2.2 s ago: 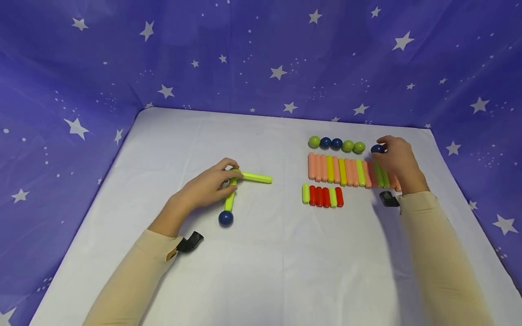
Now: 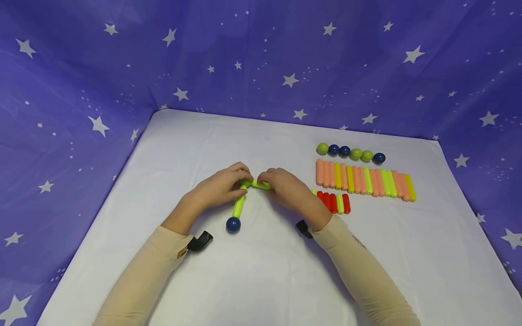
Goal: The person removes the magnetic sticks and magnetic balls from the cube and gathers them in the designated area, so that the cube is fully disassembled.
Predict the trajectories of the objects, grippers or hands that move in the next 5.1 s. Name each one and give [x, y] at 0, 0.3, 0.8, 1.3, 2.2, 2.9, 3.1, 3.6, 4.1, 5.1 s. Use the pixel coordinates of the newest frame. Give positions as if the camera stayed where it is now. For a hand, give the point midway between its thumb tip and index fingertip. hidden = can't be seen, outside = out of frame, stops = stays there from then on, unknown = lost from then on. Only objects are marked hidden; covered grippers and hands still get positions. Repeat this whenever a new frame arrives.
long neon green magnetic stick: [263, 186] [266, 192] [303, 191] [376, 179] [415, 183] [419, 185] stops
green magnetic ball: [245, 184] [247, 184] [248, 183] [251, 183] [251, 184] [248, 182] [252, 181] [261, 192] [271, 196] [397, 159]
left hand: [248, 187] [248, 187] [248, 187] [250, 187] [250, 188] [248, 189] [246, 190] [251, 202] [250, 198] [250, 197]
right hand: [262, 189] [266, 194] [304, 194] [378, 181] [422, 182] [377, 172] [335, 176] [258, 194] [265, 194] [396, 154]

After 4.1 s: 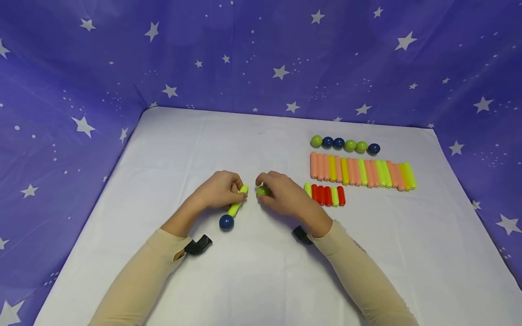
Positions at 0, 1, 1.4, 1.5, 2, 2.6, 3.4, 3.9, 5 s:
green magnetic ball: [262, 192] [390, 150] [387, 150] stops
long neon green magnetic stick: [238, 201] [239, 200] [239, 200] [239, 200] [239, 200] [240, 195] [254, 206] [254, 188] [253, 182]
dark blue magnetic ball: [227, 222] [227, 221] [228, 222] [227, 222] [228, 222] [246, 219] [276, 208] [293, 193] [403, 144]
left hand: [242, 195] [242, 194] [242, 194] [242, 194] [242, 194] [241, 188] [251, 209] [252, 193] [249, 186]
right hand: [257, 190] [390, 145] [389, 149] [387, 149] [386, 147] [341, 167] [271, 212] [288, 194] [407, 137]

